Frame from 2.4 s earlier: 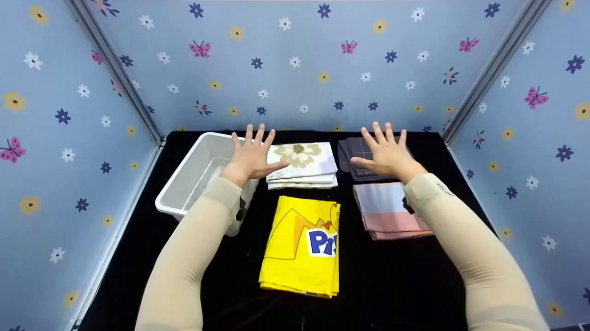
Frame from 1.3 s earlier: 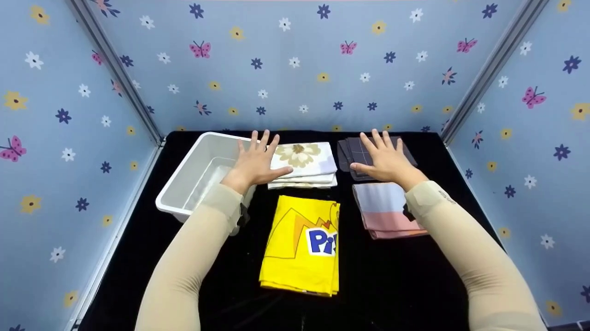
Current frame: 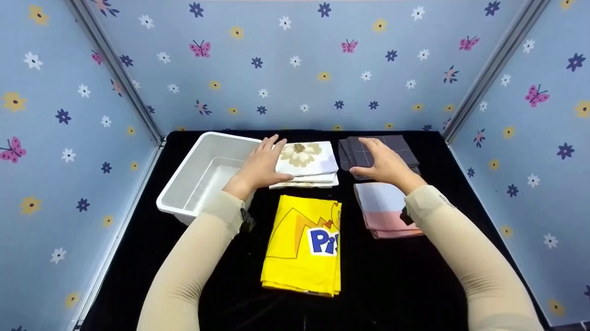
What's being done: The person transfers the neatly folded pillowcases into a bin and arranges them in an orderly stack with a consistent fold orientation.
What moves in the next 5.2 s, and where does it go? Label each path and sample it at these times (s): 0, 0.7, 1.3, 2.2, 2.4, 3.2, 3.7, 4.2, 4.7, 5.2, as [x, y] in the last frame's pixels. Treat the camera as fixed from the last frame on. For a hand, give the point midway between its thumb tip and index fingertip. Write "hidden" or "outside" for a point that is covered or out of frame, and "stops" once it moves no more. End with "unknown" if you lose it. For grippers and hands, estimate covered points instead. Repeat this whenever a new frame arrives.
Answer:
left hand: [283, 154] [285, 163] [289, 172] [289, 183] [290, 185] [284, 191] [283, 193] stops
right hand: [348, 151] [345, 157] [339, 166] [335, 174] [334, 176] [328, 181] [326, 188] [324, 194] [323, 197] [322, 199]

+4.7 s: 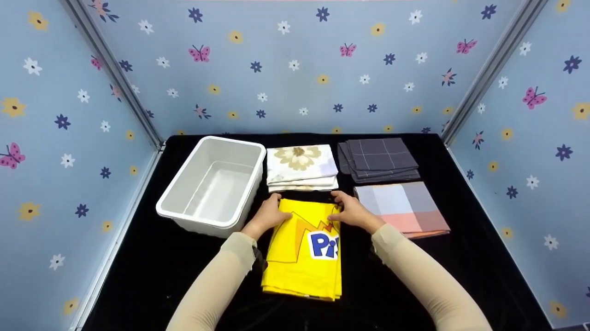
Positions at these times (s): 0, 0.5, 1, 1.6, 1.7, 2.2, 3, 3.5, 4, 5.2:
yellow printed pillowcase: [304, 246] [304, 246] [304, 246] [304, 245] [305, 245] [305, 244] [306, 239] [309, 229] [311, 224] [321, 211]
left hand: [280, 200] [280, 199] [281, 199] [293, 202] [292, 202] [291, 200] [287, 192] [286, 181] [286, 177] [301, 185]
right hand: [323, 200] [322, 203] [322, 204] [322, 205] [322, 204] [323, 203] [327, 202] [326, 188] [328, 180] [341, 171]

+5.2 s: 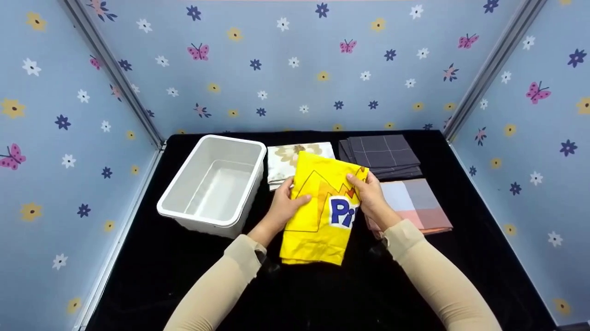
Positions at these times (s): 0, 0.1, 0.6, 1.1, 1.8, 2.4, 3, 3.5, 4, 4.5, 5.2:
yellow printed pillowcase: [322, 209] [323, 205] [323, 191] [315, 189] [314, 191] [311, 187] [295, 179] [286, 170] [270, 163] [249, 157] [223, 159]
left hand: [302, 183] [304, 180] [304, 163] [296, 157] [288, 164] [281, 173] [266, 163] [254, 154] [238, 144] [219, 137] [193, 136]
right hand: [342, 168] [342, 168] [338, 169] [331, 174] [330, 173] [325, 169] [314, 163] [306, 157] [291, 148] [272, 143] [247, 144]

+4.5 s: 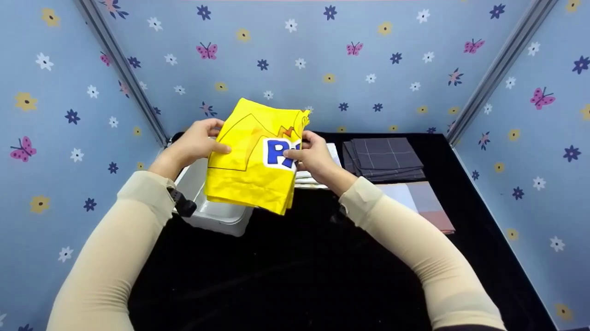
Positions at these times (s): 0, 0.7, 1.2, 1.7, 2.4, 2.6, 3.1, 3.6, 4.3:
yellow printed pillowcase: [255, 155] [239, 154] [232, 156] [219, 163] [220, 167] [221, 167] [219, 167] [218, 169] [226, 178]
left hand: [226, 135] [201, 133] [193, 135] [184, 140] [192, 149] [192, 149] [189, 150] [188, 154] [196, 151]
right hand: [279, 142] [254, 143] [244, 145] [237, 152] [242, 161] [243, 161] [241, 158] [244, 160] [259, 155]

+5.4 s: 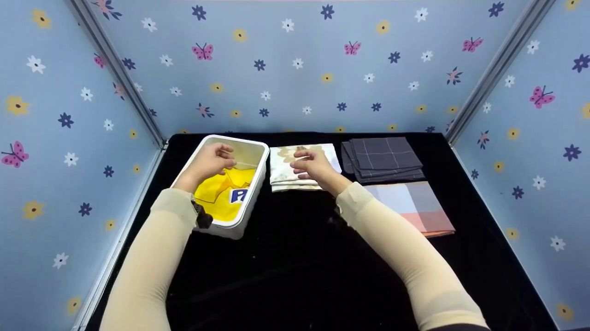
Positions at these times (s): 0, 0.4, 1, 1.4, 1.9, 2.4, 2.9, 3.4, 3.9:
left hand: [229, 152] [239, 153] [251, 152] [257, 149] [270, 146] [280, 149] [286, 151] [287, 164] [281, 174]
right hand: [285, 156] [297, 157] [311, 161] [319, 163] [326, 165] [330, 168] [335, 168] [333, 172] [335, 174]

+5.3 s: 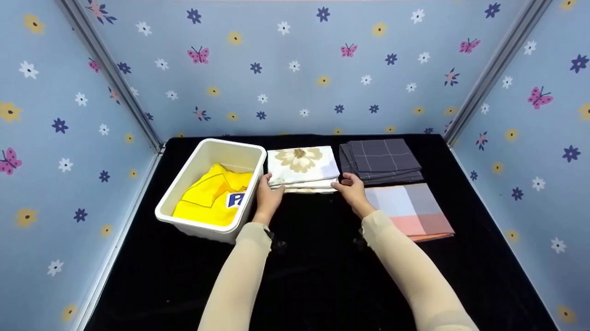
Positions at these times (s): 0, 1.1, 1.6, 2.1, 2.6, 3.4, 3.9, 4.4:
white floral pillowcase: [303, 168] [302, 168] [303, 168] [303, 168] [309, 173] [318, 197] [318, 203] [318, 204]
left hand: [271, 176] [266, 175] [270, 173] [271, 169] [275, 167] [281, 194] [280, 209] [276, 199]
right hand: [331, 175] [324, 172] [322, 167] [324, 166] [330, 162] [344, 190] [346, 205] [347, 191]

